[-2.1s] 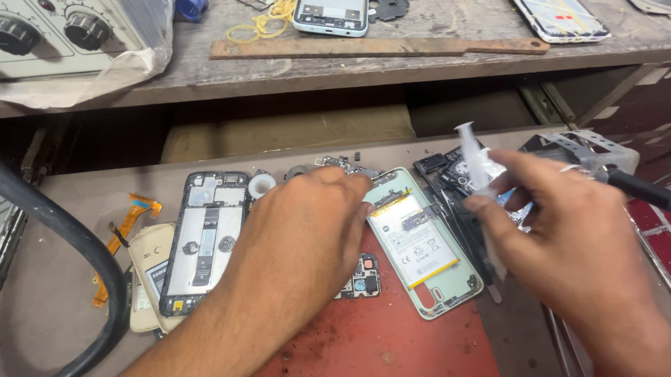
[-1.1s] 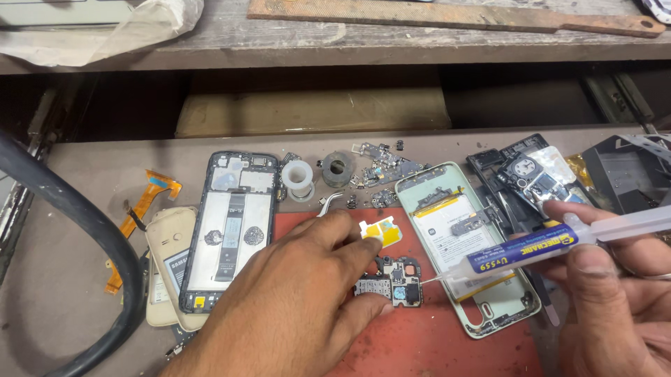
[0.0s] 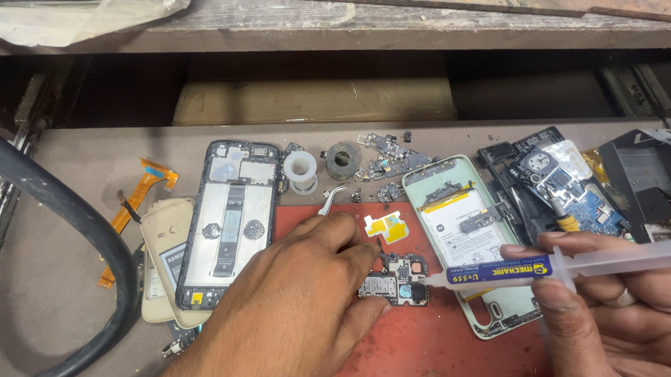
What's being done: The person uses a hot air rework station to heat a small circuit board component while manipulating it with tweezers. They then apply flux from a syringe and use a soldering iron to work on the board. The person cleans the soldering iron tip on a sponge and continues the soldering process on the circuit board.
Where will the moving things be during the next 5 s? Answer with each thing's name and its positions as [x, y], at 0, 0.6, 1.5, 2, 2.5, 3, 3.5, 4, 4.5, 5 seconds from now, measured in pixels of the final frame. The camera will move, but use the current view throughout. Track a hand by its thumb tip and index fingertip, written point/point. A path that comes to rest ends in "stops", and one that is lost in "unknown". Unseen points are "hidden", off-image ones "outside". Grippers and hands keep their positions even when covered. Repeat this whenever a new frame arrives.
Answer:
flux syringe with blue label: [540, 267] [562, 263] [532, 269] [530, 269] [531, 269] [530, 271] [535, 270] [540, 270] outside [553, 191]
left hand: [375, 312]/[367, 260] [375, 312]/[365, 258] [373, 311]/[373, 251] [374, 312]/[371, 257] [374, 312]/[369, 257] [372, 313]/[367, 255] [373, 313]/[368, 254] [371, 313]/[369, 252] [378, 300]/[366, 260] [402, 317]/[391, 276]
right hand: [545, 263]/[563, 235] [565, 264]/[577, 231] [544, 270]/[550, 239] [541, 277]/[548, 244] [540, 277]/[544, 244] [540, 278]/[544, 246] [546, 274]/[551, 242] [552, 276]/[559, 246] outside [549, 197]/[555, 146]

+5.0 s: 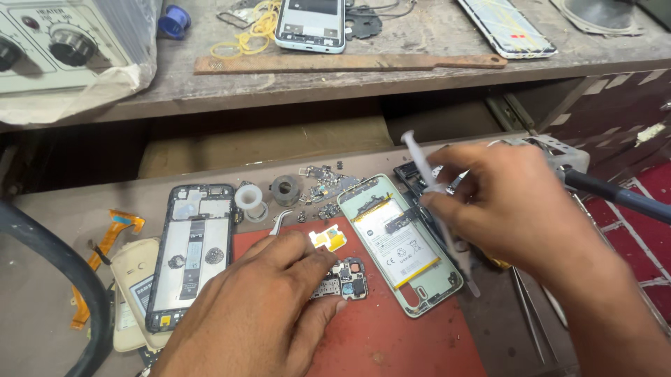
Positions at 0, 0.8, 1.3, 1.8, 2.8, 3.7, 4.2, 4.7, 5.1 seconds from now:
flux syringe with blue label: [436, 194] [453, 238] stops
blue-grey soldering iron: [613, 194] [613, 194] [642, 203] outside [645, 254] [649, 256] [646, 260] [649, 263] outside
left hand: [330, 305]/[324, 276] [423, 278]/[419, 266] [584, 157]/[590, 138] [560, 163]/[565, 152] [556, 165]/[558, 150] stops
right hand: [428, 198]/[429, 161] [591, 235]/[581, 244] [606, 189]/[626, 164] outside [615, 221]/[618, 198] [613, 227]/[609, 208] [608, 232]/[605, 213] [612, 233]/[609, 212] outside/[663, 243]

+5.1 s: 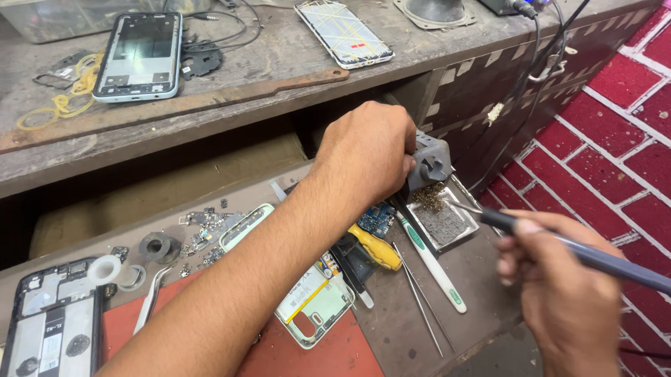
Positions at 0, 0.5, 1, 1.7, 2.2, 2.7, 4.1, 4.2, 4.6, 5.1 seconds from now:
blue-grey soldering iron: [561, 242] [570, 276] [356, 262] [353, 265] [357, 271] [355, 275] stops
white plastic solder spool: [115, 273] [115, 273] [78, 282] [144, 282] [198, 278] [213, 277] [208, 283] [206, 283] [206, 285] [126, 266]
left hand: [405, 166]/[407, 152] [392, 153]/[397, 141] [68, 302]/[67, 244] [104, 330]/[113, 261] [171, 322]/[158, 245] [173, 321]/[152, 238] [175, 325]/[147, 234] [174, 324]/[146, 234] [175, 325]/[145, 235] [121, 307]/[76, 214]
right hand: [529, 228]/[512, 216] [569, 268]/[520, 243] [336, 264]/[321, 238] [339, 260]/[315, 252] [341, 267]/[326, 267] [335, 270]/[321, 272] [332, 275]/[316, 274] [333, 276]/[317, 274] [333, 277]/[318, 275] [338, 277]/[317, 272]

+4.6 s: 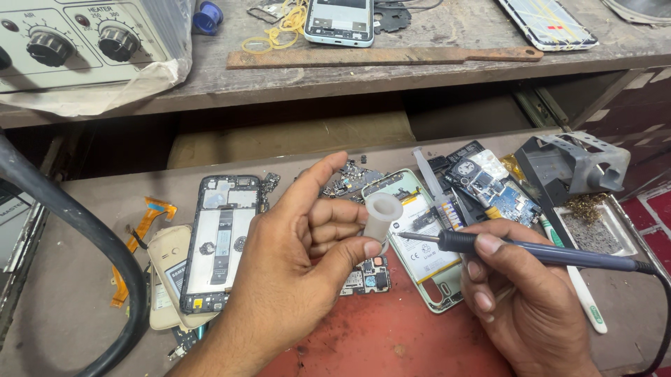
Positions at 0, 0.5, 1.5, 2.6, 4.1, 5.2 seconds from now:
blue-grey soldering iron: [519, 250] [522, 250] [532, 256] [565, 263] [504, 304] [473, 315]
white plastic solder spool: [381, 218] [332, 181] [289, 186] [287, 192] stops
curved metal tweezers: [283, 248] [283, 248] [283, 248] [315, 219] [298, 305] [302, 301]
left hand: [361, 243]/[343, 159] [328, 213]/[314, 124] [282, 207]/[281, 156] [307, 244]/[291, 239] [312, 324]/[333, 294] [318, 327]/[332, 292]
right hand: [494, 244]/[472, 239] [502, 245]/[475, 236] [515, 252]/[483, 232] [549, 258]/[520, 230] [450, 296]/[450, 268] [420, 307]/[419, 280]

